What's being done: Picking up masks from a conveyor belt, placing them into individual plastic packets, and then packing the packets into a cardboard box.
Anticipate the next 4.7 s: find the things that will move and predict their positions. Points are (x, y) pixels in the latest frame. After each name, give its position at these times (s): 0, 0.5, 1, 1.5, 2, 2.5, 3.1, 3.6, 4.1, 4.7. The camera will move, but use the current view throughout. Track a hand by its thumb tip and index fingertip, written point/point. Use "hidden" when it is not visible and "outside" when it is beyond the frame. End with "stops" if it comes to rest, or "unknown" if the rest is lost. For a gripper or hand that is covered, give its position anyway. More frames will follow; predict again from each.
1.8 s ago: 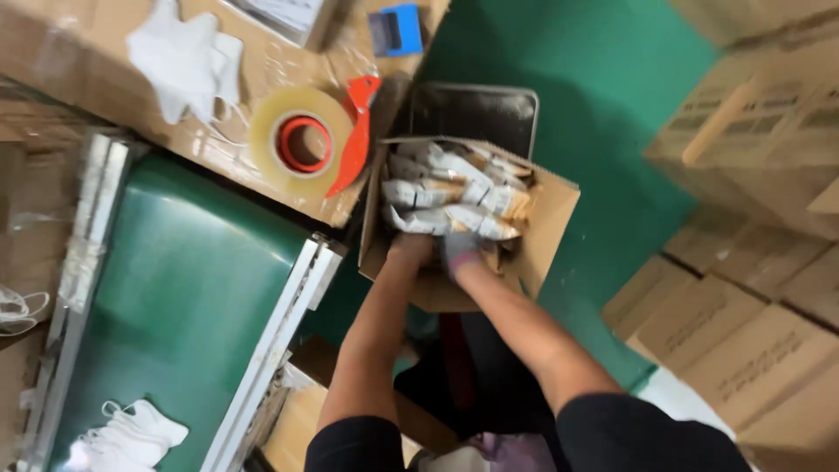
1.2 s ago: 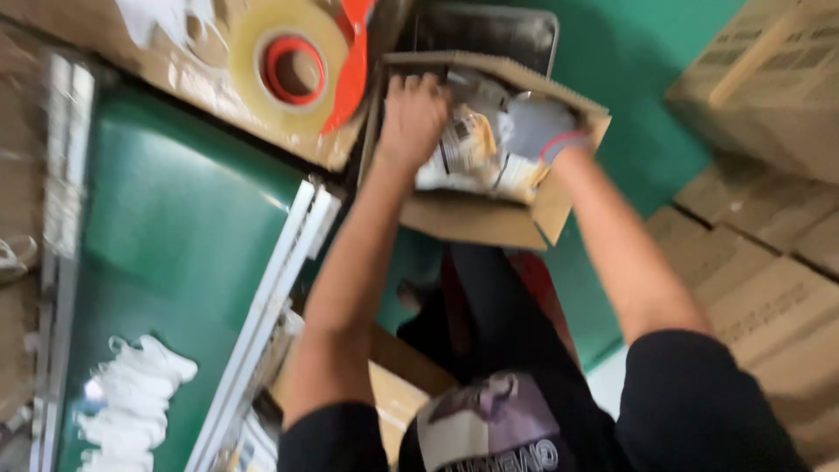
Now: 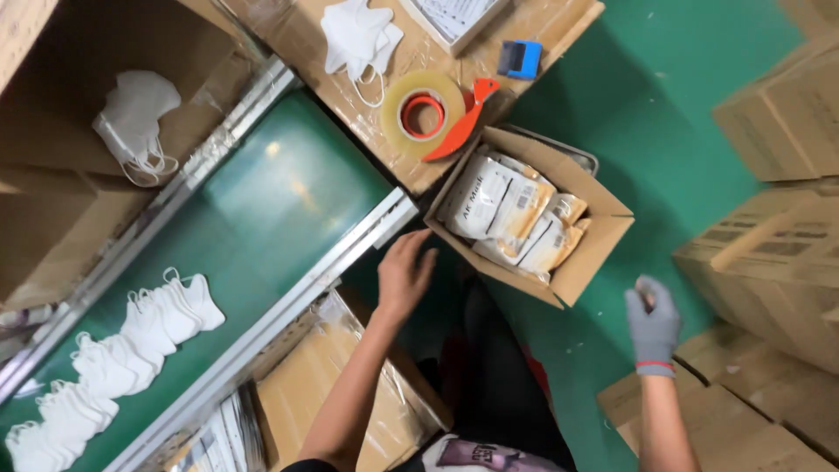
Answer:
small open cardboard box: (527, 216) (527, 216) (527, 216) (527, 216) (509, 234) (502, 209) stops
printed paper slip: (452, 10) (452, 10) outside (519, 167) (526, 192) (470, 214) stops
stack of white masks: (144, 334) (144, 334) (144, 334) (144, 334) (144, 334) (144, 334) (144, 334) (144, 334) (148, 313) (149, 300)
left hand: (434, 252)/(429, 228) (397, 218)/(396, 204) (470, 15)/(464, 2) (505, 194)/(507, 168) (493, 239)/(483, 208) (370, 330)/(371, 318) outside outside (152, 347)/(149, 352) (154, 339)/(116, 338)
right hand: (634, 290)/(643, 280) (492, 68)/(493, 60) (567, 221)/(565, 210) (625, 263)/(630, 255) (501, 207)/(505, 185) (581, 265)/(592, 252) (426, 371)/(419, 354) (311, 251)/(319, 237) (169, 299)/(174, 278) (176, 287)/(173, 260)

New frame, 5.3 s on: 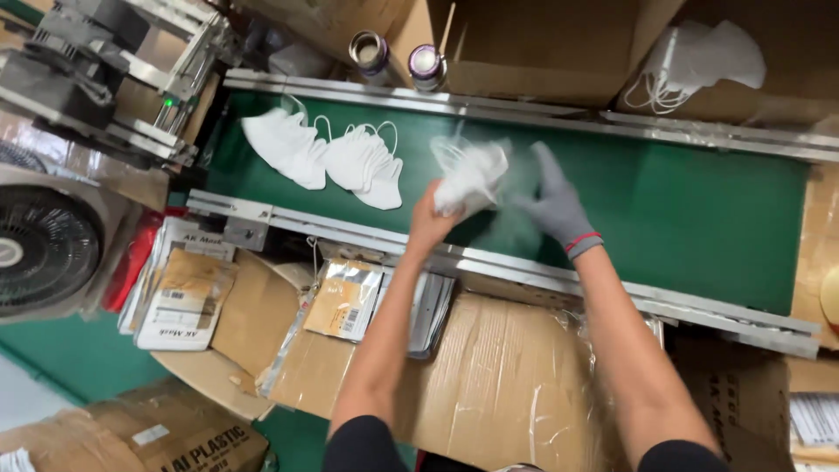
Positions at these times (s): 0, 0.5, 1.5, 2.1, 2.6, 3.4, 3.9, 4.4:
stack of white masks: (468, 177) (498, 189) (522, 230) (474, 263) (476, 279) (448, 287) hidden hidden
AK Mask plastic packet: (361, 302) (361, 302) (369, 294) (384, 274) (386, 280) (411, 299) (439, 280) (459, 351)
left hand: (457, 192)/(445, 170) (483, 197)/(472, 177) (408, 288)/(404, 287) (434, 255)/(436, 255) (418, 288)/(417, 279) (438, 307)/(439, 305) (442, 315)/(456, 299) (477, 384)/(478, 368)
right hand: (517, 175)/(522, 151) (505, 218)/(523, 172) (526, 239)/(535, 216) (481, 270)/(487, 249) (482, 284)/(493, 260) (449, 288)/(467, 267) (472, 315)/(471, 284) (482, 362)/(485, 348)

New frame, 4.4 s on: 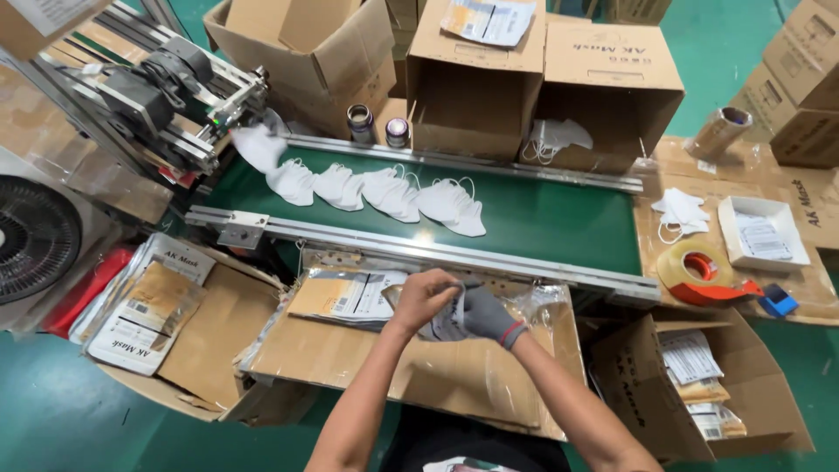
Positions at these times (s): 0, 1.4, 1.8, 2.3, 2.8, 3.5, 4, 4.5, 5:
AK Mask plastic packet: (433, 309) (503, 322) stops
stack of white masks: (397, 195) (397, 195) (520, 190) (476, 181) (487, 158) (430, 190) (372, 209) (419, 171) (440, 197)
left hand: (456, 291)/(455, 284) (416, 268)/(415, 264) (442, 204)/(442, 201) (453, 198)/(436, 179) (442, 182)/(430, 160) (423, 210)/(413, 192) (373, 212)/(363, 205) (425, 193)/(414, 189) (434, 210)/(421, 198)
right hand: (452, 310)/(453, 303) (550, 242)/(566, 254) (503, 211)/(521, 217) (477, 196)/(482, 198) (492, 185)/(494, 177) (438, 196)/(435, 174) (416, 174)/(422, 172) (436, 184)/(439, 176) (452, 200)/(450, 188)

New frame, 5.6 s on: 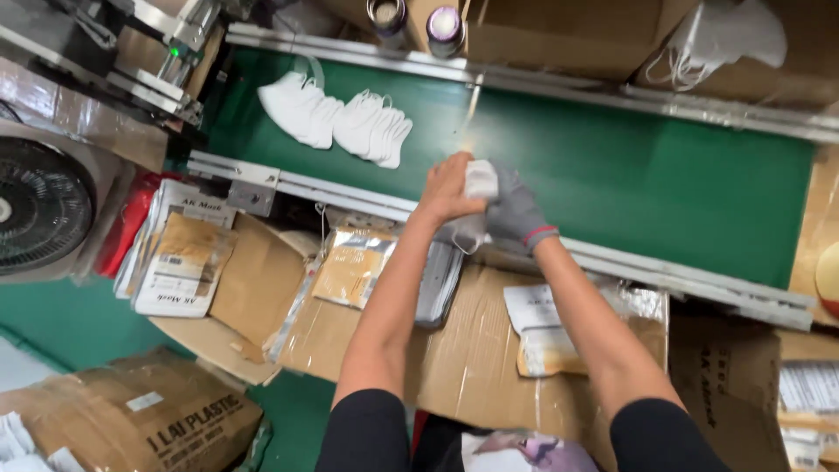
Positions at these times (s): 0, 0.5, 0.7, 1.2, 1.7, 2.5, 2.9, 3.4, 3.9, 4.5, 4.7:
stack of white masks: (477, 190) (522, 225) (501, 247) (512, 274) (510, 271) (511, 269) (511, 270) (469, 276) (498, 286) hidden hidden
AK Mask plastic packet: (380, 275) (382, 261) (378, 272) (381, 264) (372, 262) (377, 255) (369, 253) (400, 285) (473, 286) (498, 348) (454, 385)
left hand: (479, 203)/(470, 154) (417, 271)/(413, 269) (423, 268)/(422, 263) (419, 261)/(419, 254) (414, 277)/(411, 263) (424, 259)/(425, 255) (404, 248)/(400, 245) (425, 271)/(422, 265) (486, 327)/(472, 319) (469, 339)/(443, 325) (450, 321)/(450, 310)
right hand: (485, 201)/(489, 159) (523, 229)/(546, 209) (508, 255)/(514, 230) (513, 281)/(524, 251) (513, 282)/(528, 252) (512, 282)/(523, 256) (515, 278)/(527, 254) (478, 280)/(487, 270) (508, 298)/(509, 283) (495, 325)/(491, 299) (508, 335)/(511, 323)

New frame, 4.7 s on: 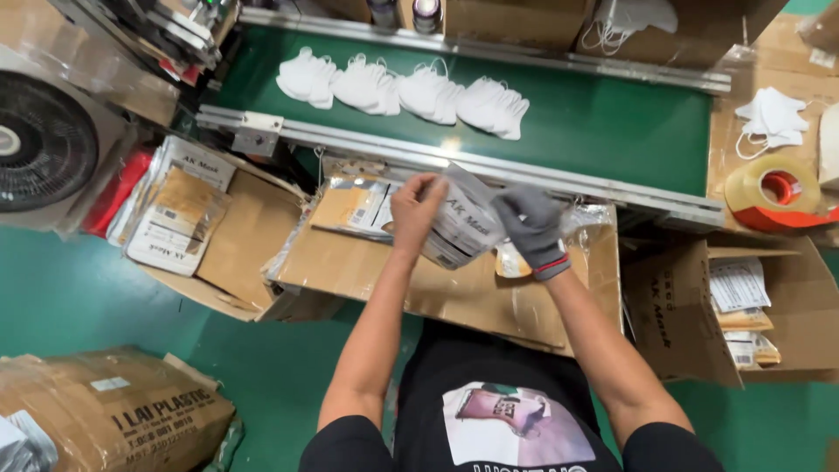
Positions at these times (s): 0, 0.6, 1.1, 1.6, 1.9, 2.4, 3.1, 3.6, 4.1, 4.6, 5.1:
AK Mask plastic packet: (459, 220) (463, 240) (538, 262) (532, 247) stops
stack of white masks: (433, 96) (433, 96) (433, 96) (571, 112) (566, 80) (564, 88) (532, 84) (463, 129) (462, 134) (493, 139) (451, 184)
AK Mask plastic packet: (361, 207) (361, 207) (361, 207) (361, 207) (361, 207) (361, 207) (361, 207) (361, 207) (361, 207) (389, 225) (393, 204)
left hand: (452, 189)/(452, 183) (462, 192)/(459, 196) (500, 233)/(497, 236) (490, 195)/(488, 186) (498, 147)/(499, 143) (476, 92)/(453, 78) (467, 108)/(461, 104) (461, 142)/(450, 115) (466, 144)/(458, 119) (424, 220)/(422, 220) (435, 202)/(433, 197)
right hand: (496, 202)/(498, 196) (489, 256)/(487, 255) (545, 255)/(560, 244) (571, 128)/(604, 142) (567, 95)/(568, 99) (564, 112)/(578, 101) (534, 91)/(540, 80) (473, 127)/(470, 107) (465, 148)/(464, 113) (498, 149)/(496, 139) (461, 184)/(457, 178)

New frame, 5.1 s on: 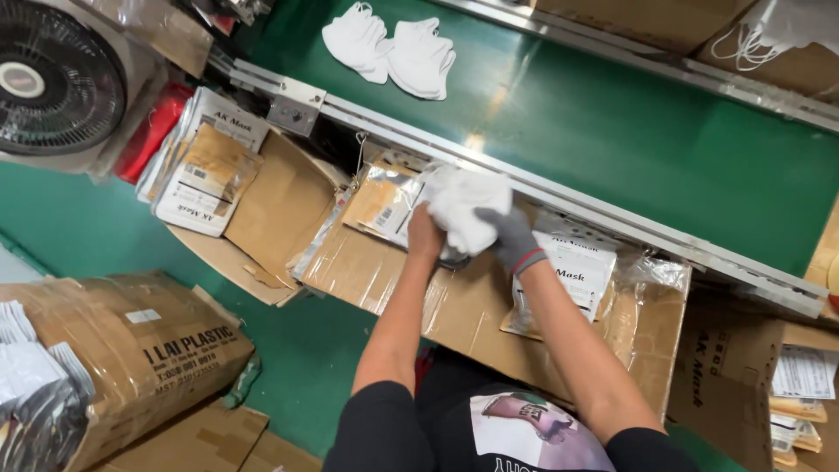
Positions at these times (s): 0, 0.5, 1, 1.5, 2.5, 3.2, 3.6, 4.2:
stack of white masks: (467, 206) (487, 219) hidden hidden hidden hidden hidden hidden
AK Mask plastic packet: (400, 206) (437, 224) (500, 182) (478, 284) (584, 265) (561, 256) stops
stack of white masks: (400, 52) (400, 52) (400, 52) (400, 52) (400, 52) (400, 52) (573, 65) (591, 69)
left hand: (446, 217)/(445, 209) (476, 219)/(474, 216) (495, 218)/(522, 214) (476, 251)/(473, 244) (535, 246)/(531, 231) (495, 241)/(495, 237) (547, 137)/(545, 105) (457, 54)/(434, 34)
right hand: (479, 210)/(477, 196) (486, 224)/(507, 203) (526, 195)/(534, 188) (507, 274)/(514, 266) (601, 297)/(640, 291) (590, 175)/(603, 183) (567, 98)/(576, 92) (586, 101)/(591, 89)

